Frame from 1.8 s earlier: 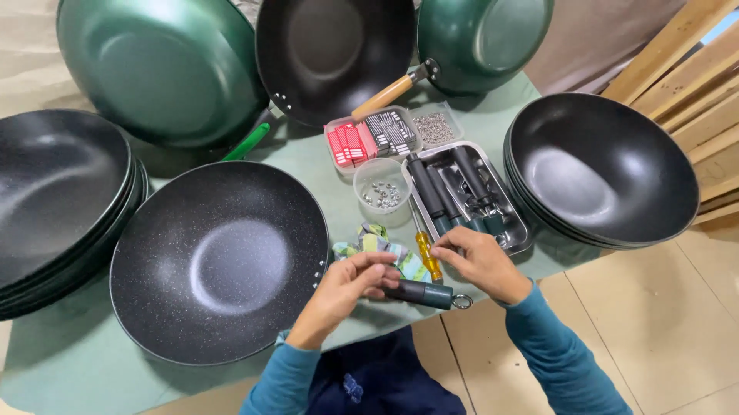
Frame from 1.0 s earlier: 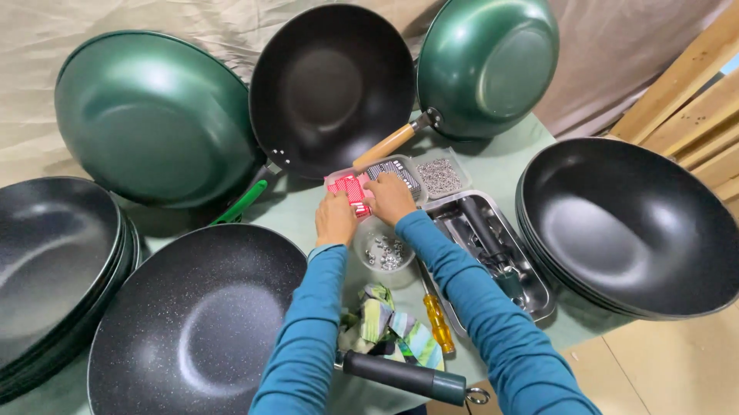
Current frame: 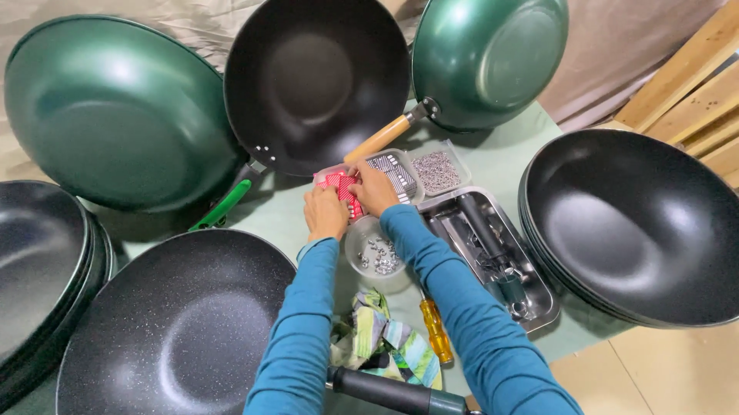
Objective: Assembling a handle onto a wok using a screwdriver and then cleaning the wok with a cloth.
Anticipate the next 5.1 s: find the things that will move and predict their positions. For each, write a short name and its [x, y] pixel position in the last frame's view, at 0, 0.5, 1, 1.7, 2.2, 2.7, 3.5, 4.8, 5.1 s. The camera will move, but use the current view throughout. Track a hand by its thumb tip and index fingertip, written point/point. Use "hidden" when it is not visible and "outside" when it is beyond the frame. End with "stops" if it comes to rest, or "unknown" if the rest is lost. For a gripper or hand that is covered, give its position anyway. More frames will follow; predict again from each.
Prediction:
red and white hang tag: [348, 194] [387, 175] [408, 181] [406, 182] [401, 294] outside outside outside outside
small metal ball chain: hidden hidden hidden [433, 162] [457, 274] outside outside outside outside
left hand: [345, 203]/[335, 191] [388, 180]/[384, 178] [403, 180]/[401, 179] [401, 185]/[400, 179] [397, 289]/[405, 275] outside outside outside outside
right hand: [349, 189]/[352, 176] [408, 166]/[403, 163] [427, 181]/[426, 175] [434, 153]/[431, 152] [469, 270]/[473, 271] outside outside outside outside

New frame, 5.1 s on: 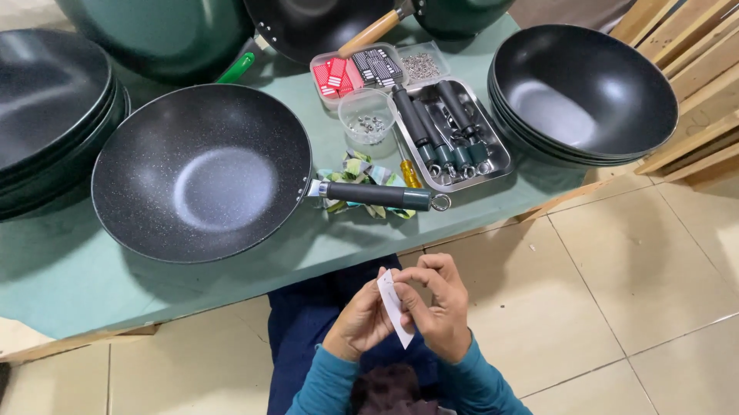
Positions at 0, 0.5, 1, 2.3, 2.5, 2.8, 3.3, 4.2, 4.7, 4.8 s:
red and white hang tag: [395, 308] [397, 311] [395, 306] [395, 285] [397, 273] [401, 280] [409, 270] [422, 252] [425, 240] [424, 242]
left hand: [379, 273]/[400, 278] [384, 273]/[397, 281] [389, 277]/[393, 273] [401, 288]/[398, 278] [398, 283]/[394, 273] [398, 278]/[391, 277] [412, 266]/[410, 273] [418, 229]/[422, 229] [422, 225]/[424, 217] [425, 223]/[428, 216]
right hand: [398, 291]/[398, 279] [393, 287]/[396, 276] [401, 287]/[401, 277] [410, 288]/[409, 280] [410, 282]/[405, 273] [413, 280]/[406, 270] [417, 266]/[413, 260] [437, 238]/[430, 233] [441, 235]/[431, 231] [442, 235]/[435, 228]

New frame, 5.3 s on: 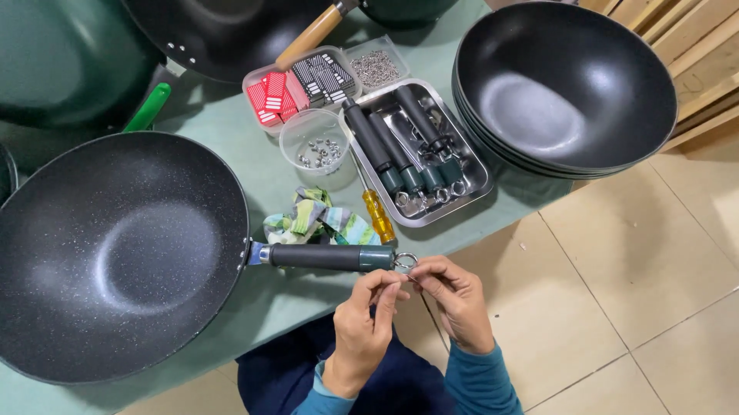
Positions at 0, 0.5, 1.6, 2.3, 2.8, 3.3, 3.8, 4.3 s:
red and white hang tag: hidden hidden [394, 281] [403, 283] [410, 285] [418, 276] [424, 272] [418, 269]
small metal ball chain: [409, 274] [406, 265] [411, 254] hidden hidden [421, 265] stops
left hand: [397, 291]/[394, 277] [402, 274]/[402, 261] [402, 250]/[403, 241] [404, 245]/[404, 247] [405, 250]/[403, 253] [411, 256]/[410, 257] stops
right hand: [421, 281]/[415, 276] [424, 273]/[417, 261] [410, 269]/[408, 261] [414, 274]/[412, 256] [411, 273]/[416, 259] [433, 275]/[437, 263] [440, 268]/[441, 258] [431, 272]/[435, 254]

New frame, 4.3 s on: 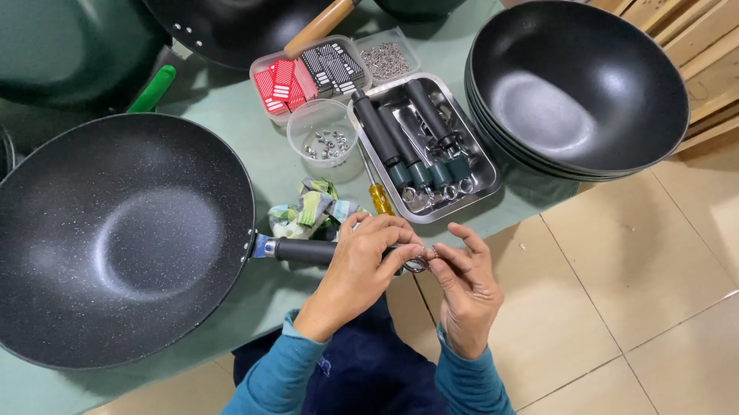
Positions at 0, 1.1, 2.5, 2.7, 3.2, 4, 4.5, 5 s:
red and white hang tag: [420, 262] [408, 298] [411, 300] [412, 305] [422, 305] [417, 289] [417, 262] hidden
small metal ball chain: [425, 256] [417, 270] hidden [414, 295] [421, 293] [421, 279] [420, 253] hidden
left hand: [415, 251]/[415, 251] [411, 253]/[408, 254] [403, 310]/[407, 301] [401, 308]/[405, 304] [407, 295]/[403, 296] [413, 286]/[413, 285] [391, 266]/[387, 256] [400, 270]/[401, 254]
right hand: [433, 265]/[438, 247] [422, 281]/[423, 256] [421, 300]/[417, 293] [426, 294]/[425, 277] [430, 297]/[430, 278] [425, 286]/[424, 274] [427, 257]/[426, 248] [407, 254]/[404, 253]

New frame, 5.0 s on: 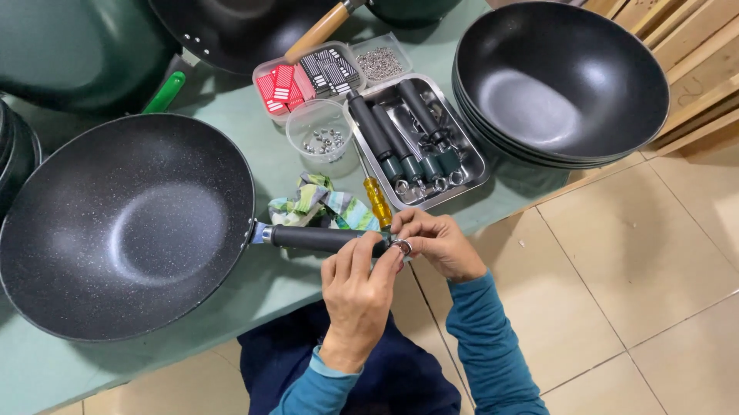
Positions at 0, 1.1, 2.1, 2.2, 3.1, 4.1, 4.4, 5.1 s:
left hand: [397, 258]/[396, 243] [398, 242]/[393, 243] [404, 242]/[410, 195] [404, 241]/[412, 194] [411, 248]/[411, 242] [409, 250]/[407, 245] stops
right hand: [404, 245]/[401, 244] [418, 230]/[410, 222] [418, 236]/[414, 229] [416, 236]/[413, 229] [418, 241]/[412, 240] [417, 243]/[417, 239] [415, 244]/[414, 239] [415, 246]/[412, 243]

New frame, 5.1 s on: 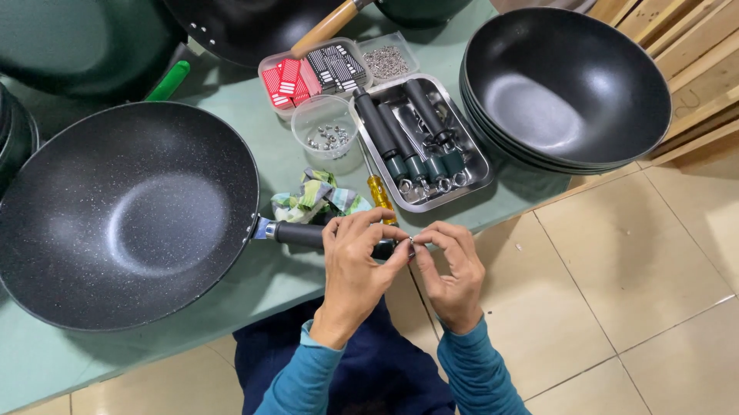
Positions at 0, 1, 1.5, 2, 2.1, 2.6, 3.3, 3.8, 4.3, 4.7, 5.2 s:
speckled black wok with dark handle: [127, 216] [127, 216] [127, 216] [127, 216] [127, 216] [127, 216] [127, 216] [117, 222] [109, 221] [131, 222] [141, 216]
red and white hang tag: hidden hidden hidden hidden hidden hidden [402, 271] [385, 267] [385, 267] hidden hidden
small metal ball chain: [412, 241] [411, 239] [413, 241] [414, 240] [416, 239] [415, 239] [391, 233] hidden hidden hidden hidden
green striped cloth: [319, 199] [319, 199] [319, 199] [319, 199] [319, 199] [319, 199] [319, 199] [313, 199] [342, 179] [329, 236] [287, 237]
left hand: [410, 241]/[408, 236] [408, 239]/[405, 237] [412, 243]/[409, 241] [413, 242]/[410, 238] [413, 242]/[411, 237] [409, 240]/[415, 237] [381, 230]/[383, 224] [327, 224]/[328, 222] [282, 238]/[290, 227] [270, 241]/[275, 238] [267, 243]/[287, 230]
right hand: [417, 241]/[415, 238] [415, 241]/[412, 235] [421, 239]/[416, 237] [420, 238]/[416, 237] [422, 239]/[417, 237] [423, 236]/[419, 235] [396, 221]/[389, 217] [345, 229]/[311, 195] [350, 180]/[346, 157] [333, 235]/[336, 202] [296, 252]/[257, 222]

